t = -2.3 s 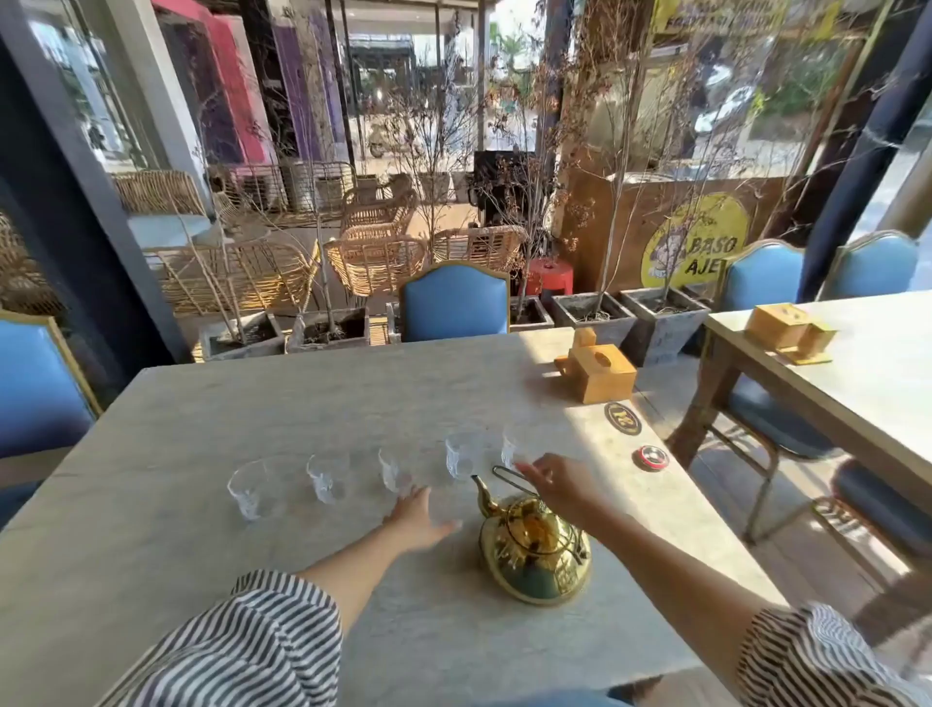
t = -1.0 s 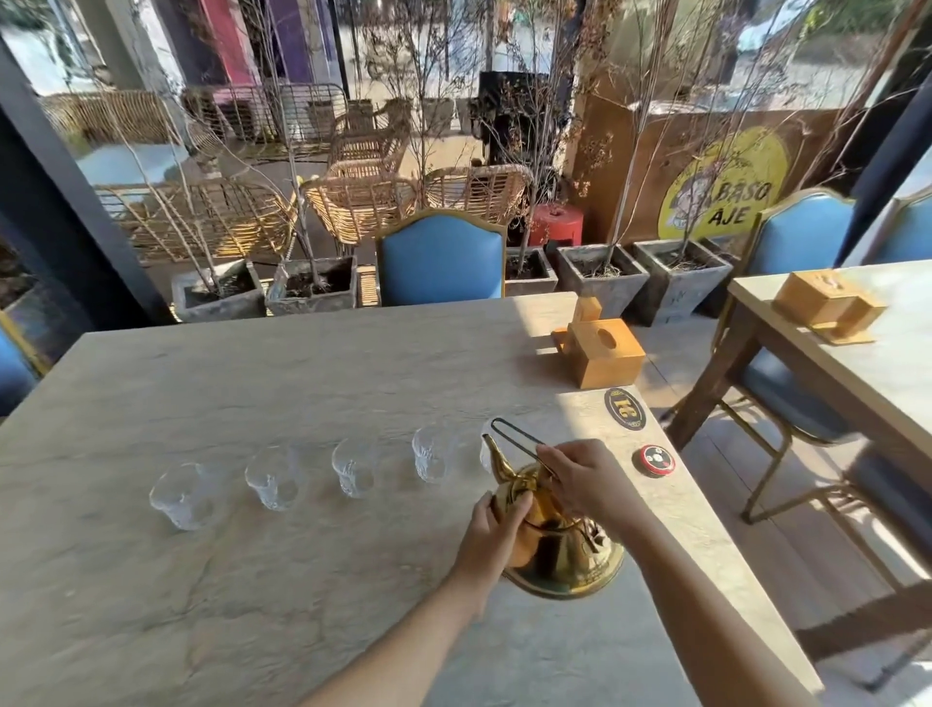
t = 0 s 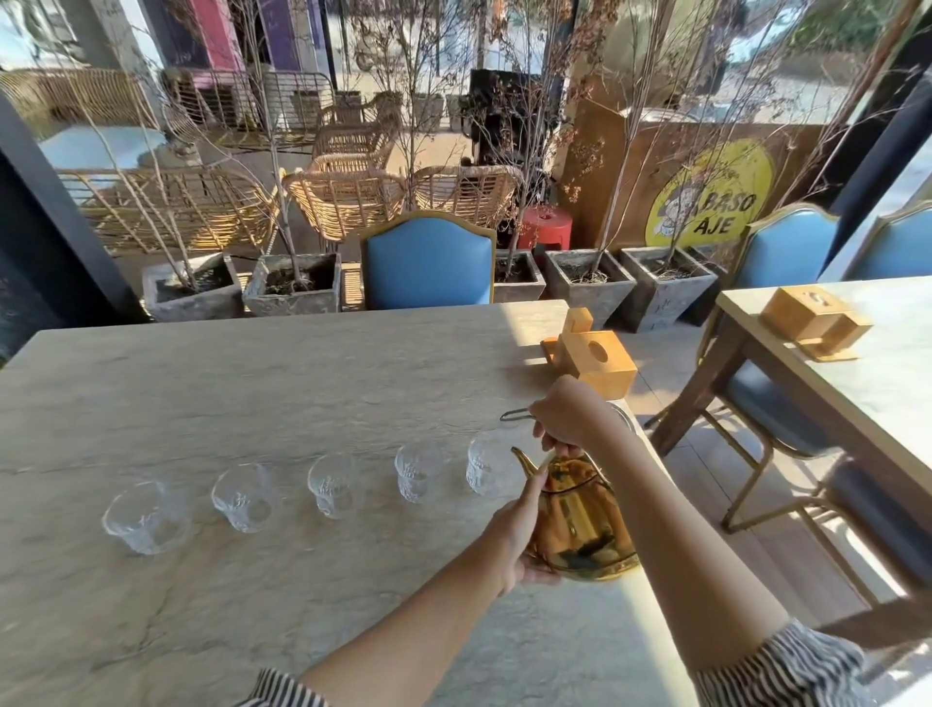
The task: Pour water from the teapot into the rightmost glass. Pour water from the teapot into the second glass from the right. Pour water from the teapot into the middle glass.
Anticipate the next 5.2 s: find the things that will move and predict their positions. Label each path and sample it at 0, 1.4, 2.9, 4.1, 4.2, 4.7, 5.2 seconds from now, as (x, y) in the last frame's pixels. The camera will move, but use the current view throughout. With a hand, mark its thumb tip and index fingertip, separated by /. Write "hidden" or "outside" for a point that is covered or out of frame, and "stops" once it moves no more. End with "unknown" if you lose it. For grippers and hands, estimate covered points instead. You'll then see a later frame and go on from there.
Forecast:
golden teapot: (581, 518) (591, 527) (518, 505) (527, 502) (520, 507) (500, 522) (448, 522)
left hand: (549, 464)/(556, 511) (561, 461)/(555, 503) (480, 456)/(488, 501) (484, 448)/(495, 493) (480, 454)/(488, 496) (468, 469)/(465, 501) (409, 477)/(414, 513)
right hand: (546, 414)/(541, 440) (560, 417)/(554, 445) (466, 401)/(464, 418) (469, 390)/(470, 408) (464, 401)/(468, 417) (466, 416)/(477, 442) (392, 419)/(402, 439)

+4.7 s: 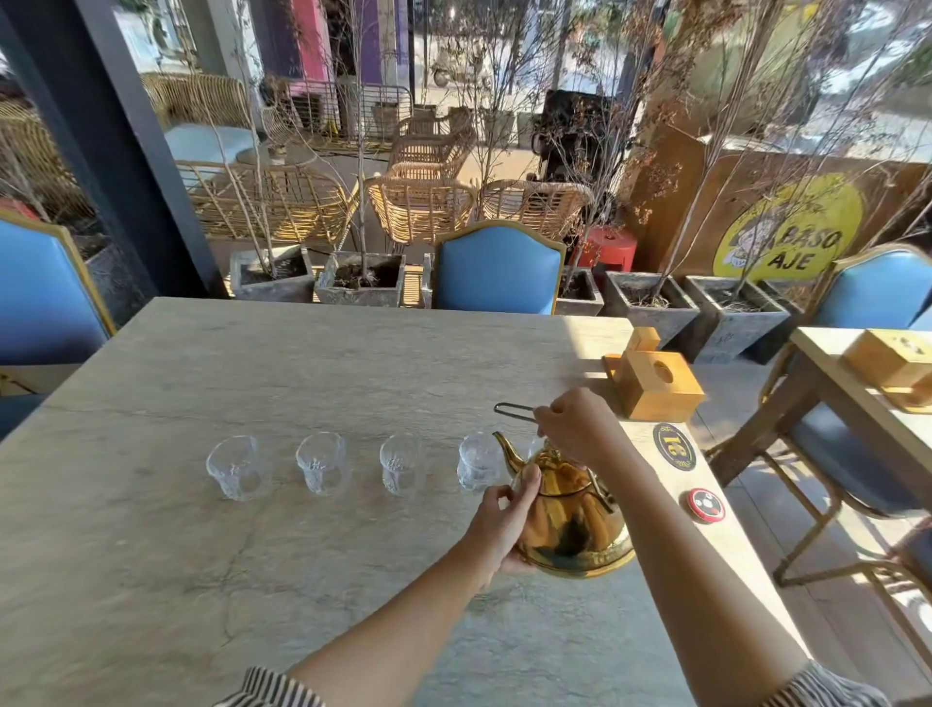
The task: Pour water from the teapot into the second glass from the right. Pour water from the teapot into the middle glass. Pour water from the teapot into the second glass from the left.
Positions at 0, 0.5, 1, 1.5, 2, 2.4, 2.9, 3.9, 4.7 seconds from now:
golden teapot: (568, 515) (519, 507) (492, 499) (498, 488) (502, 482) (487, 509) (456, 522) (370, 502) (371, 473)
left hand: (540, 460)/(528, 493) (483, 460)/(479, 497) (456, 453)/(467, 498) (461, 444)/(480, 487) (467, 443)/(489, 485) (461, 464)/(462, 502) (432, 479)/(423, 504) (331, 452)/(364, 497) (332, 427)/(377, 480)
right hand: (543, 411)/(550, 437) (475, 404)/(480, 424) (438, 403)/(444, 418) (440, 390)/(441, 410) (441, 381)/(445, 402) (440, 405)/(448, 428) (424, 409)/(434, 445) (325, 403)/(333, 413) (322, 366)/(316, 384)

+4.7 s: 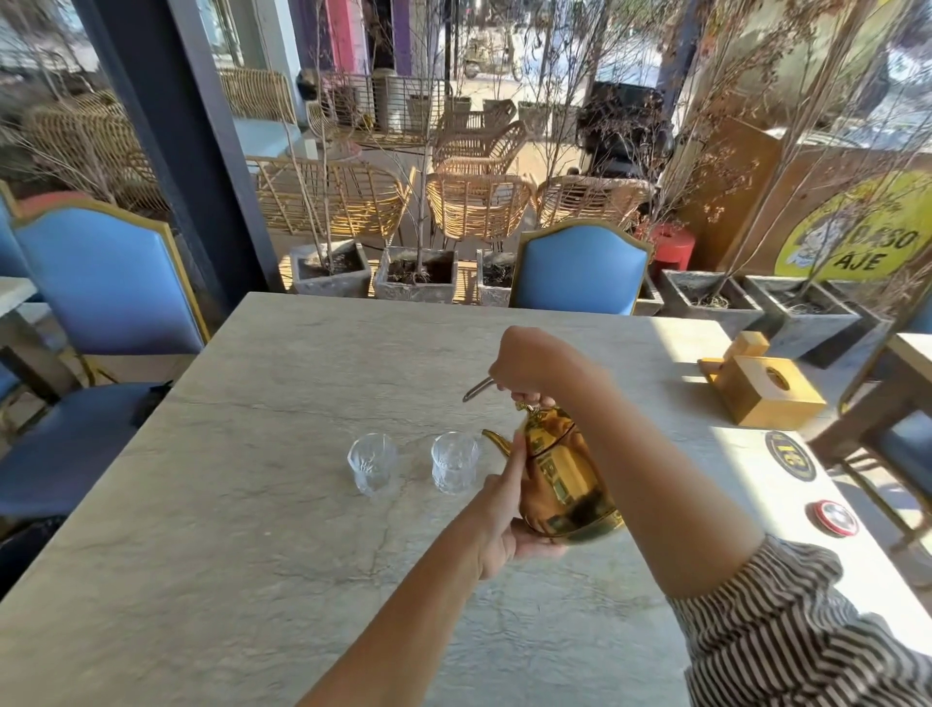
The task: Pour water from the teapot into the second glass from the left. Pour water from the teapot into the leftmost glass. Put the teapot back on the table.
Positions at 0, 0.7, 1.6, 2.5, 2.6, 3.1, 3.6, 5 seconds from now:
golden teapot: (565, 480) (565, 500) (492, 502) (460, 484) (461, 484) (462, 479) (465, 476) (695, 643)
left hand: (530, 433)/(543, 484) (535, 448)/(536, 494) (462, 458)/(454, 490) (422, 450)/(443, 490) (422, 449)/(444, 489) (420, 447)/(448, 484) (424, 445)/(454, 482) (699, 606)/(596, 593)
right hand: (509, 371)/(513, 389) (512, 384)/(521, 403) (444, 389)/(454, 415) (400, 388)/(404, 398) (401, 389)/(404, 397) (400, 385)/(399, 395) (398, 383)/(397, 395) (695, 554)/(701, 586)

